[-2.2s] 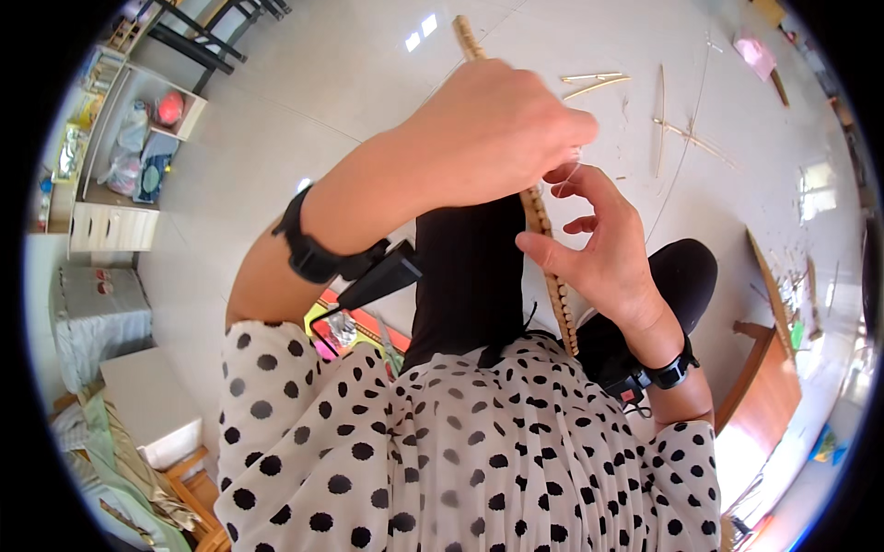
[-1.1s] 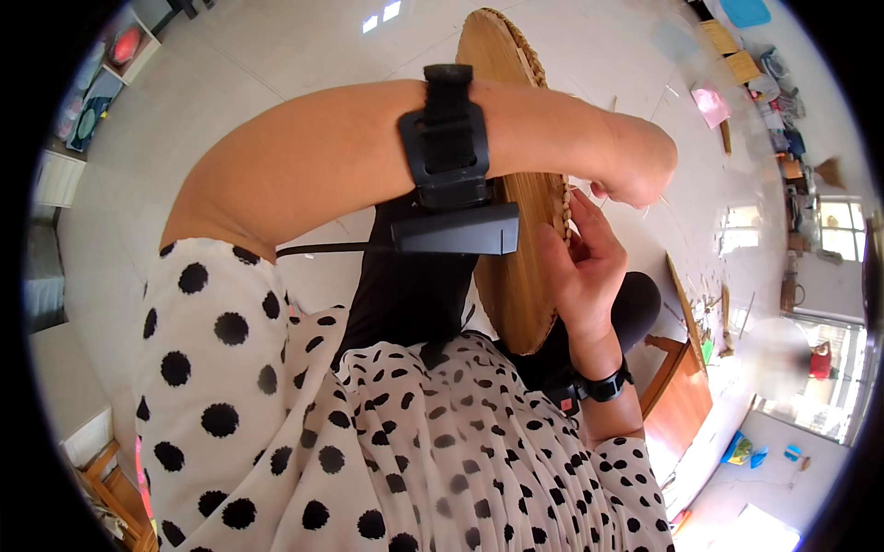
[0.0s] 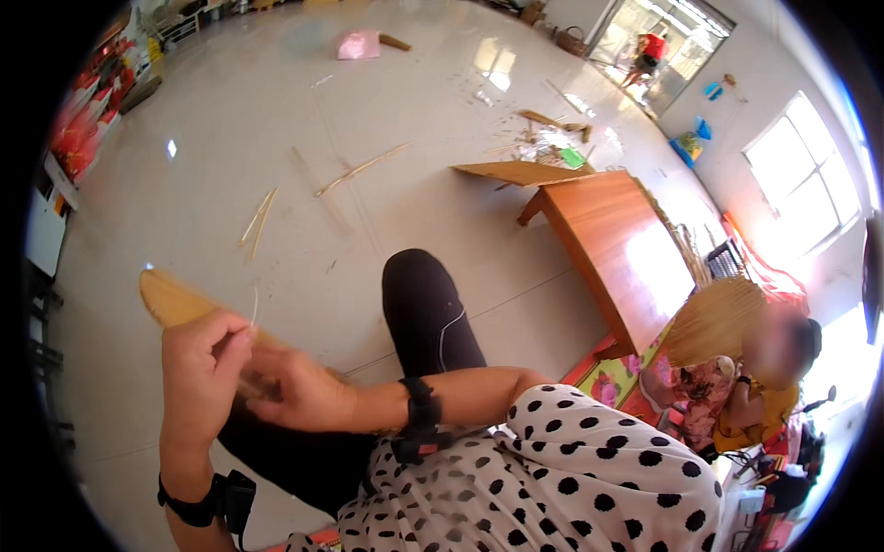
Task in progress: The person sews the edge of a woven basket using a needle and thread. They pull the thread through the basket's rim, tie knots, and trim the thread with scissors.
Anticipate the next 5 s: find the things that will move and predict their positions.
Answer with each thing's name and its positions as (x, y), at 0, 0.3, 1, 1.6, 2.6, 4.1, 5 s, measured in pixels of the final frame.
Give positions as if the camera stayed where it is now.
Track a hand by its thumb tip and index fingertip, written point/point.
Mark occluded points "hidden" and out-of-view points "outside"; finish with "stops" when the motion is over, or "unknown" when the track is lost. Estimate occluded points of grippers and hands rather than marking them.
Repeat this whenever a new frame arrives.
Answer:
round woven palm-leaf basket: (256, 348) (234, 364) (217, 413) (174, 402) (172, 405) (191, 430) (201, 432)
needle with white thread: (254, 310) (187, 350) (190, 476) (103, 458) (182, 452) (198, 445) (209, 407)
left hand: (245, 333)/(244, 332) (183, 374)/(181, 367) (175, 489)/(192, 493) (116, 468)/(122, 471) (172, 470)/(157, 443) (180, 475)/(170, 448) (208, 468)/(199, 450)
right hand: (261, 402)/(243, 365) (253, 394)/(242, 357) (240, 429)/(226, 409) (192, 435)/(192, 429) (194, 446)/(200, 454) (216, 433)/(219, 428) (219, 386)/(208, 381)

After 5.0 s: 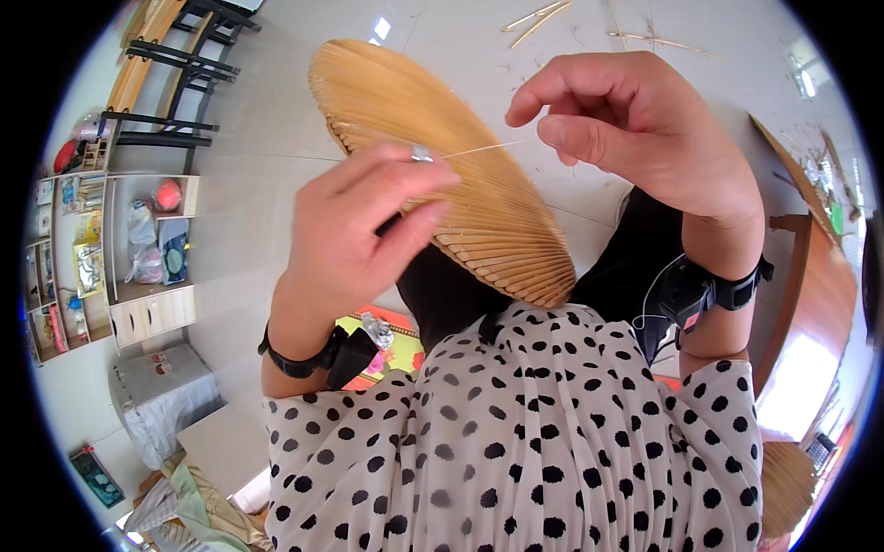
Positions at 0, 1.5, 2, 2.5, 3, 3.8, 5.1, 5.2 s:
round woven palm-leaf basket: (456, 166) (428, 185) (400, 155) (471, 111) (479, 96) (481, 104) (424, 220) (424, 220)
needle with white thread: (504, 145) (437, 219) (463, 189) (576, 65) (592, 51) (587, 70) (427, 195) (421, 193)
left hand: (430, 207)/(440, 183) (370, 200)/(418, 195) (323, 144)/(314, 115) (440, 42)/(440, 26) (478, 31)/(459, 13) (482, 42)/(451, 28) (392, 213)/(390, 182) (399, 206)/(404, 186)
right hand: (541, 131)/(522, 119) (474, 225)/(466, 217) (485, 204)/(473, 196) (594, 92)/(587, 82) (607, 73)/(599, 67) (604, 98)/(596, 89) (445, 198)/(437, 193) (440, 192)/(433, 188)

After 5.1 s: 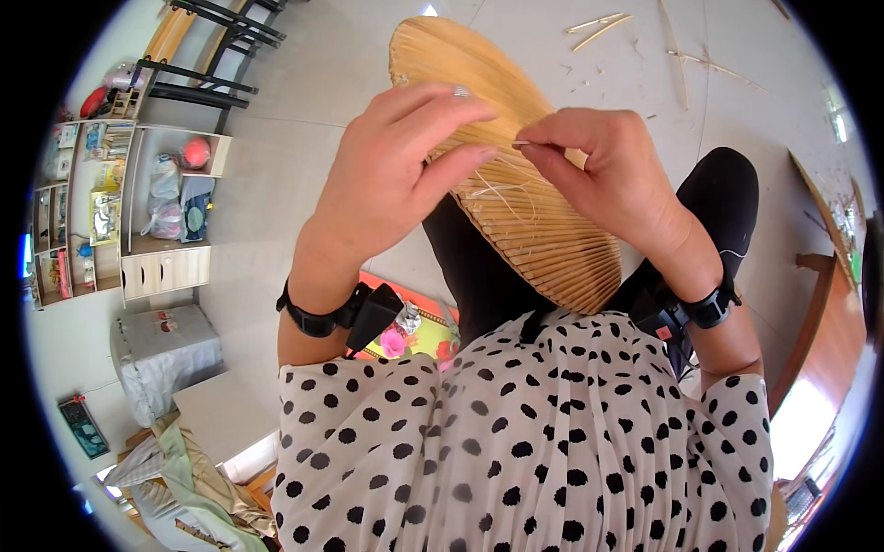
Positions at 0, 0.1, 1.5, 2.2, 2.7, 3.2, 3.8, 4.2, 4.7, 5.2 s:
round woven palm-leaf basket: (508, 168) (508, 168) (508, 168) (501, 175) (506, 190) (501, 171) (494, 166) (498, 166) stops
needle with white thread: (519, 144) (519, 135) (167, 38) (416, 45) (453, 87) (391, 143) (458, 155) (422, 137) (436, 99) (462, 129)
left hand: (477, 155)/(484, 117) (492, 144)/(504, 120) (69, 150)/(91, 84) unknown
right hand: (540, 150)/(531, 144) (539, 140)/(532, 133) (718, 33)/(748, 1) (480, 166)/(477, 147) (481, 167)/(477, 165) (510, 185)/(509, 173) (503, 190)/(507, 189) (521, 156)/(525, 152) (475, 181)/(483, 181) (502, 137)/(501, 146)

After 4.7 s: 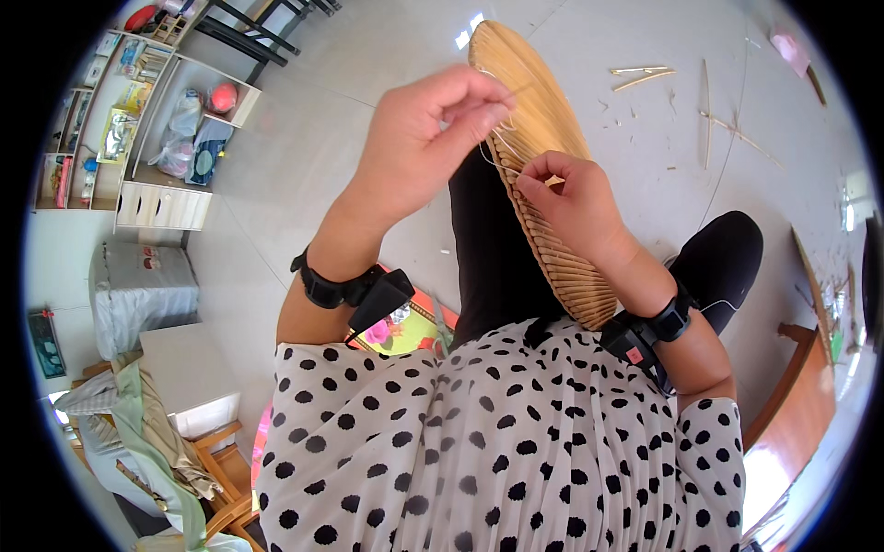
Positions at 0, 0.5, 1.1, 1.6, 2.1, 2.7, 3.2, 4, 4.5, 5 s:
needle with white thread: (511, 99) (523, 132) (524, 139) (532, 162) (544, 165) (534, 178) (533, 179) (587, 59) (628, 39) (582, 57)
left hand: (490, 114)/(502, 109) (500, 139)/(506, 141) (499, 144)/(504, 148) (505, 163)/(513, 161) (514, 196)/(522, 196) (501, 193)/(511, 189) (498, 170)/(508, 167) outside (595, 37)/(590, 24) outside
right hand: (520, 181)/(525, 184) (553, 150)/(549, 158) (549, 158)/(548, 131) (565, 170)/(569, 112) (566, 169)/(567, 122) (561, 197)/(559, 180) (547, 205)/(549, 201) (543, 197)/(543, 193) (540, 200)/(549, 184) (547, 170)/(552, 163)

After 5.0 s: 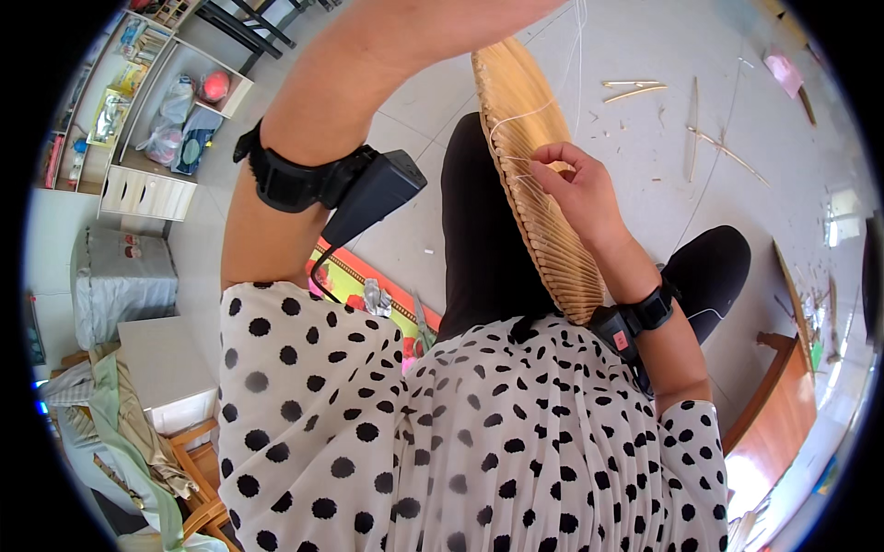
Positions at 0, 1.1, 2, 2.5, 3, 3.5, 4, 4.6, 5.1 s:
round woven palm-leaf basket: (536, 177) (534, 163) (538, 167) (534, 168) (534, 159) (524, 160) (540, 160) (535, 168) (533, 164)
needle with white thread: (576, 48) (531, 142) (567, 62) (549, 62) (526, 62) (545, 142) (515, 134) (522, 159) (535, 150)
left hand: outside (507, 140)/(514, 136) unknown
right hand: (534, 164)/(538, 159) (536, 186)/(534, 188) (546, 167)/(547, 158) (534, 173)/(537, 151) (523, 178)/(526, 180) (530, 184)/(533, 182) (539, 167)/(543, 144) (543, 159)/(544, 147) (530, 170)/(536, 173)

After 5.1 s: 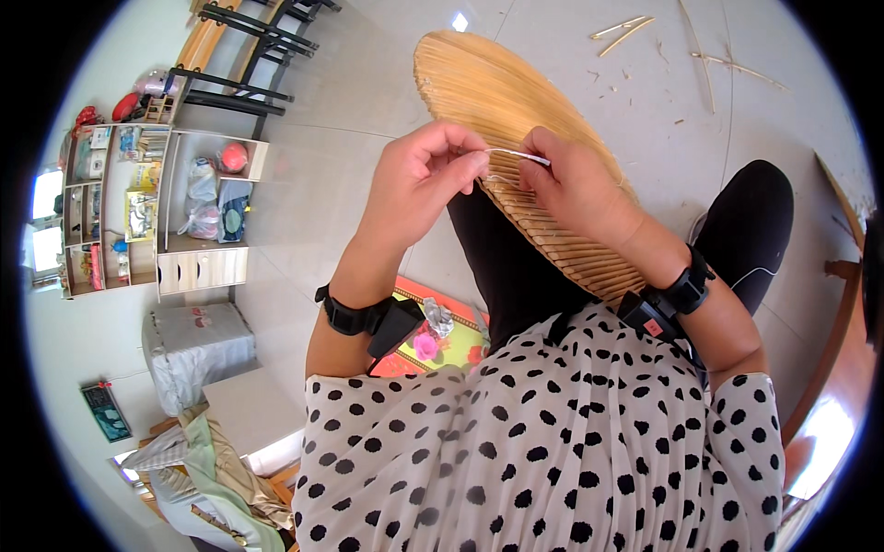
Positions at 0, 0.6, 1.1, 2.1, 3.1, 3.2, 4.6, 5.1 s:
round woven palm-leaf basket: (522, 166) (526, 168) (532, 172) (523, 169) (529, 192) (527, 193) (528, 182) (528, 183)
needle with white thread: (514, 155) (512, 166) (506, 197) (491, 180) (504, 205) (504, 205) (504, 200) (522, 220)
left hand: (479, 159)/(481, 156) (484, 164)/(482, 157) (486, 192)/(486, 183) (459, 180)/(458, 178) (502, 191)/(495, 193) (502, 193)/(496, 195) (491, 204)/(492, 193) (486, 214)/(504, 213)
right hand: (520, 174)/(528, 173) (515, 183)/(518, 177) (512, 162)/(518, 158) (515, 185)/(519, 188) (542, 218)/(545, 210) (542, 216)/(544, 207) (507, 209)/(506, 212) (516, 201)/(513, 208)

